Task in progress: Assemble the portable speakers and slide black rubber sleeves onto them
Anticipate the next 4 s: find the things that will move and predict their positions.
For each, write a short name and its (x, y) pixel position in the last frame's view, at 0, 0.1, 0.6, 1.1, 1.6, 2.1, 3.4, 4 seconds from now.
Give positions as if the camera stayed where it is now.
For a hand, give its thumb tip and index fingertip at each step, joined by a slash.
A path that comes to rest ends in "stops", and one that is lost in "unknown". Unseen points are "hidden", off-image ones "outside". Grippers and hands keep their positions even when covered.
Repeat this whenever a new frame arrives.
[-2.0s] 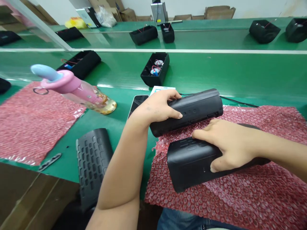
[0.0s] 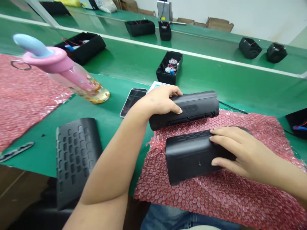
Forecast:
right hand: (215, 159)/(208, 140) (217, 158)/(210, 139) (225, 166)/(216, 160) (234, 162)/(225, 158) (231, 159)/(224, 155) (225, 159)/(211, 154) (229, 157)/(225, 158) (227, 159)/(206, 160)

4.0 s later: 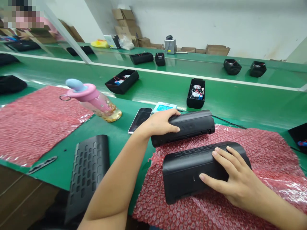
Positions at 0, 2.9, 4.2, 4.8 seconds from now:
black speaker with cover: (184, 127) (220, 85) (216, 81) (216, 81)
black speaker with cover: (204, 171) (212, 156) (204, 173) (203, 174)
black speaker body with drivers: (196, 93) hidden (224, 134) (223, 135)
left hand: (178, 129)/(180, 116) (230, 76)/(219, 81) (220, 132)/(210, 131) (223, 134)/(211, 132)
right hand: (222, 177)/(201, 177) (202, 161)/(195, 153) (221, 182)/(211, 175) (221, 181)/(214, 174)

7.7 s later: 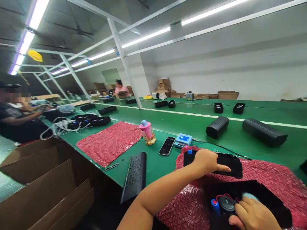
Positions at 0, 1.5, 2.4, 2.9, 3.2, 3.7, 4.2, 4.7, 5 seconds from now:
black speaker body with drivers: (213, 164) (215, 157) stops
black speaker body with drivers: hidden (227, 191) (225, 199) stops
left hand: (231, 171)/(212, 164) (209, 153)/(216, 151) stops

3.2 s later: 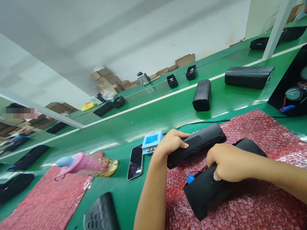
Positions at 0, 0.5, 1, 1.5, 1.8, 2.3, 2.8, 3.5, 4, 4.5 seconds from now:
right hand: (220, 177)/(218, 176) (220, 176)/(217, 177) (221, 177)/(217, 177) (221, 178)/(217, 177) (220, 177)/(218, 177) (221, 177)/(217, 177) (219, 178)/(217, 174) (222, 179)/(219, 169) (226, 174)/(224, 172) (225, 174)/(223, 173)

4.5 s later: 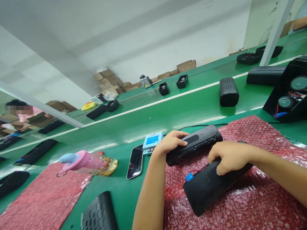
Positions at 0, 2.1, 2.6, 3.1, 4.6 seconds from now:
black speaker body with drivers: (195, 144) (193, 177) stops
black speaker body with drivers: (217, 180) hidden hidden hidden (218, 206)
black patterned speaker cover: (98, 213) outside (151, 202) (193, 175) (191, 174)
left hand: (187, 145)/(194, 139) outside/(136, 198) (151, 216)/(154, 167) (195, 191)/(186, 156) (190, 192)/(184, 160)

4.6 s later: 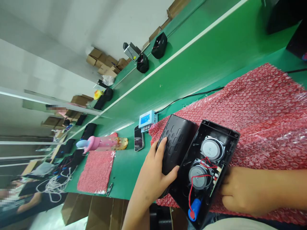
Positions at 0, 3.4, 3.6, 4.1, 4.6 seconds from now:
black speaker body with drivers: (204, 171) (173, 214) (183, 199) (190, 203) (189, 198)
black patterned speaker cover: (174, 150) (163, 159) stops
black patterned speaker cover: hidden outside (199, 215) (192, 188) (187, 188)
left hand: (174, 164)/(166, 138) (174, 228)/(150, 214) outside/(159, 212) outside/(161, 208) outside/(169, 203)
right hand: (231, 207)/(233, 206) outside (219, 217)/(172, 203) (213, 197)/(171, 183) (208, 196)/(169, 184)

